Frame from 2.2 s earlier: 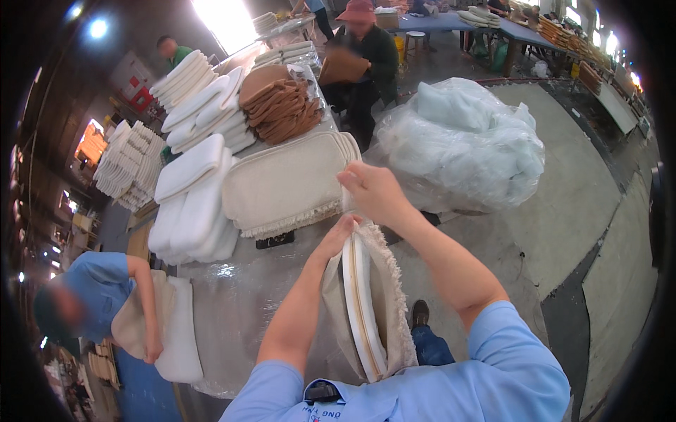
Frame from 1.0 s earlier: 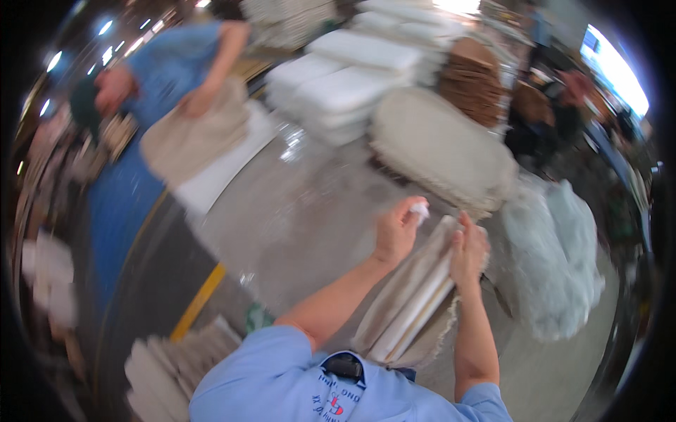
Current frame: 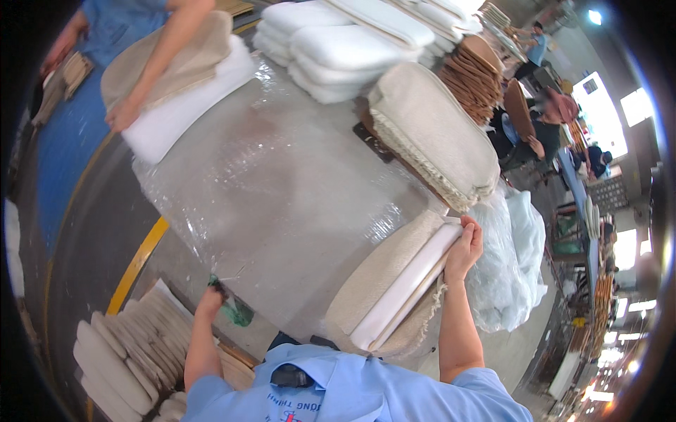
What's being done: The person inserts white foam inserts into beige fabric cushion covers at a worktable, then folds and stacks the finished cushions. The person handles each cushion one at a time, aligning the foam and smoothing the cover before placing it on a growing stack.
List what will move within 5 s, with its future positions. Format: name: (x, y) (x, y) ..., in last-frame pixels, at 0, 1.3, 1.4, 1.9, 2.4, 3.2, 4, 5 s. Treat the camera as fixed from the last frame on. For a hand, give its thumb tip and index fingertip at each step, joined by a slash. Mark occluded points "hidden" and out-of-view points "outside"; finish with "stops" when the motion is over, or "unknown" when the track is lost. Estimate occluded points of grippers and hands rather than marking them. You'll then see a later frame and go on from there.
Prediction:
beige cushion cover with foam insert: (393, 287) (377, 284) (381, 290) (376, 300) (350, 333) (338, 340) (332, 331) (342, 329)
left hand: (227, 284)/(232, 279) (299, 258)/(300, 269) (288, 257)/(292, 270) (297, 271)/(304, 278) (283, 318)/(288, 306) (349, 309)/(343, 295) (339, 284)/(325, 282) (325, 337)/(329, 316)
right hand: (471, 223)/(465, 215) (446, 261)/(436, 258) (460, 275)/(447, 268) (460, 288)/(437, 286) (423, 313)/(413, 318) (366, 304)/(372, 294) (354, 293)/(360, 295) (351, 341)/(351, 316)

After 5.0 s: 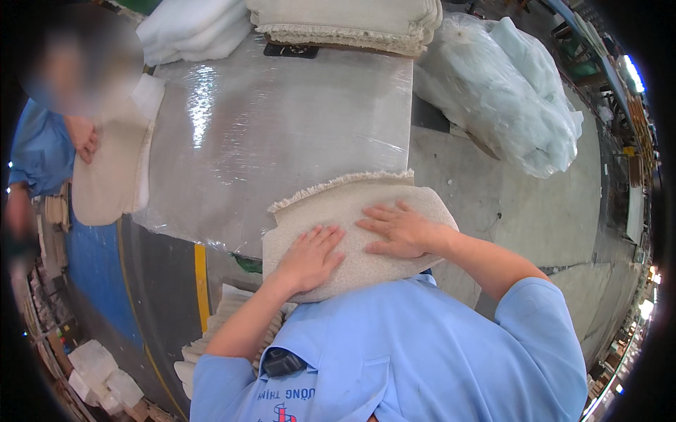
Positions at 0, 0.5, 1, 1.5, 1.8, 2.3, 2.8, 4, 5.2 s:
beige cushion cover with foam insert: (357, 237) (354, 229) (357, 234) (314, 186) (319, 200) (317, 170) (324, 162) (330, 164) (335, 166)
left hand: (341, 254)/(340, 230) (329, 264)/(332, 238) (281, 250)/(265, 236) (320, 148)/(299, 123) (341, 200)/(320, 170) (339, 215)/(319, 181) (350, 207)/(342, 189) (301, 127)/(298, 111) (307, 123)/(302, 108)
right hand: (369, 246)/(362, 219) (378, 255)/(364, 231) (416, 202)/(421, 183) (373, 251)/(372, 243) (382, 202)/(384, 192) (359, 192)/(360, 190) (359, 192)/(361, 195) (327, 195)/(315, 178) (333, 191)/(320, 172)

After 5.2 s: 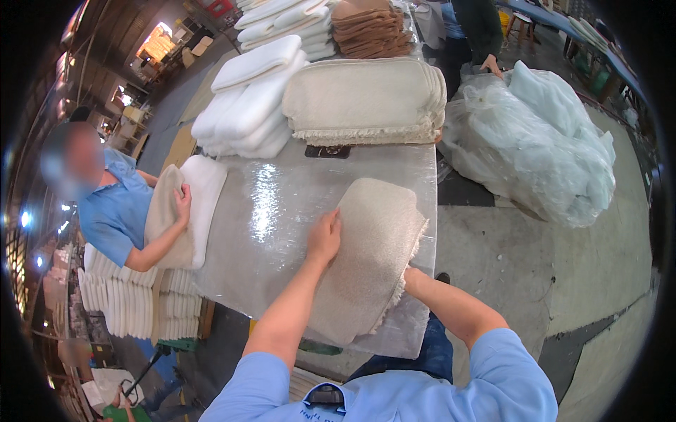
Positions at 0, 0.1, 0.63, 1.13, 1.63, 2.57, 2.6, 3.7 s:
beige cushion cover with foam insert: (368, 258) (363, 259) (366, 260) (366, 259) (364, 258) (377, 255) (378, 256) (382, 248)
thin white plastic sheet: hidden hidden hidden hidden (408, 297) (448, 305) (449, 307) (419, 321)
left hand: (340, 221)/(336, 207) (342, 209)/(336, 190) (345, 213)/(338, 193) (343, 215)/(336, 195) (347, 213)/(338, 194) (369, 205)/(354, 184) (369, 207)/(355, 185) (386, 273)/(382, 244)
right hand: (365, 282)/(354, 265) (361, 284)/(349, 267) (365, 289)/(354, 269) (379, 300)/(367, 280) (423, 316)/(422, 311) (479, 274)/(477, 280) (481, 279)/(479, 285) (428, 271)/(425, 273)

